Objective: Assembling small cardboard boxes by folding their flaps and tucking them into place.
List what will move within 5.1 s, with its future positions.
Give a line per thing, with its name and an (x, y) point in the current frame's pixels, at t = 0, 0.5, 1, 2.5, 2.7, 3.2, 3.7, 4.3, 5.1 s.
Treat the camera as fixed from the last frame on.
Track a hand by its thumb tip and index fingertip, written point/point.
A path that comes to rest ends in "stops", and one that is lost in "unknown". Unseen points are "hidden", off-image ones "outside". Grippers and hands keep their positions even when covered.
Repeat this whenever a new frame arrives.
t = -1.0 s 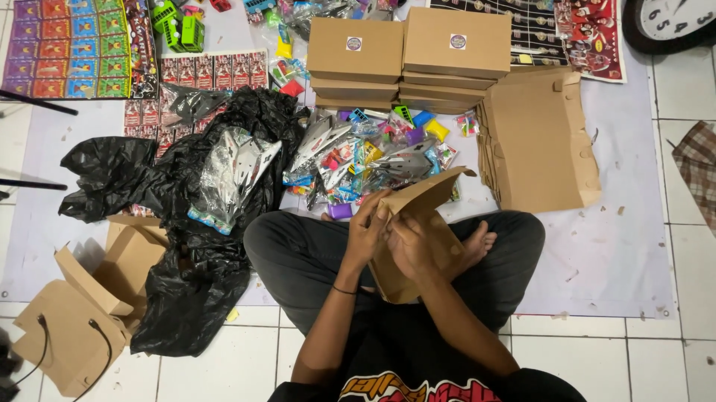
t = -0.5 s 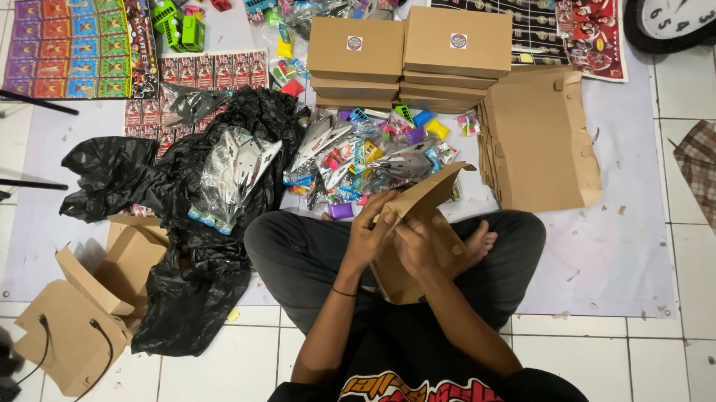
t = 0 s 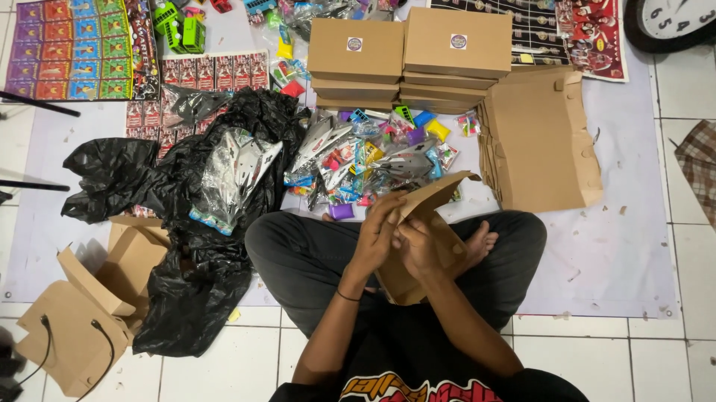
brown cardboard box with hinged lid: (423, 239) (424, 242) (425, 239) (407, 260) (409, 259) (412, 265) (410, 267) (408, 268) (405, 251)
left hand: (395, 213)/(407, 199) (394, 212)/(407, 202) (387, 211)/(400, 201) (346, 203)/(360, 203) (348, 200)/(365, 197) (348, 200)/(363, 209) (347, 203)/(359, 216) (347, 203)/(357, 214) (363, 192)/(355, 180)
right hand: (394, 225)/(398, 224) (391, 218)/(399, 224) (399, 217)/(389, 227) (461, 202)/(449, 193) (456, 201)/(444, 193) (445, 210)/(441, 212) (443, 209)/(440, 218) (440, 210)/(438, 219) (458, 196)/(450, 195)

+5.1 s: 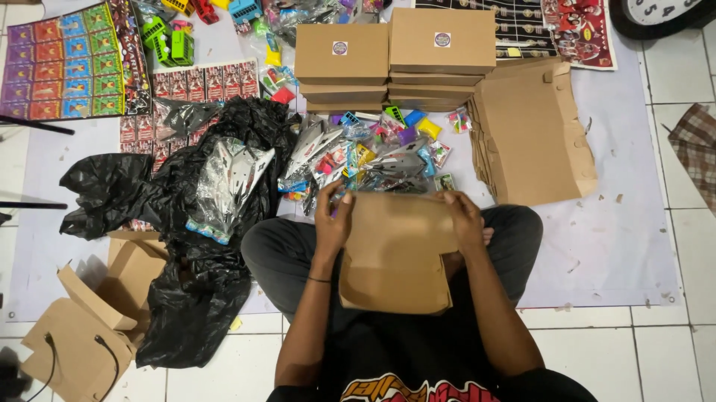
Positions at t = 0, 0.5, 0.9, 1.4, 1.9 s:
brown cardboard box with hinged lid: (397, 252) (382, 213) (375, 216) (369, 209) (365, 207)
left hand: (352, 196)/(344, 183) (408, 216)/(401, 187) (409, 201)/(406, 186) (412, 207)/(411, 186) (408, 208)/(410, 185)
right hand: (448, 195)/(440, 194) (422, 187)/(423, 175) (423, 199)/(434, 174) (429, 196)/(427, 195) (423, 201)/(423, 198)

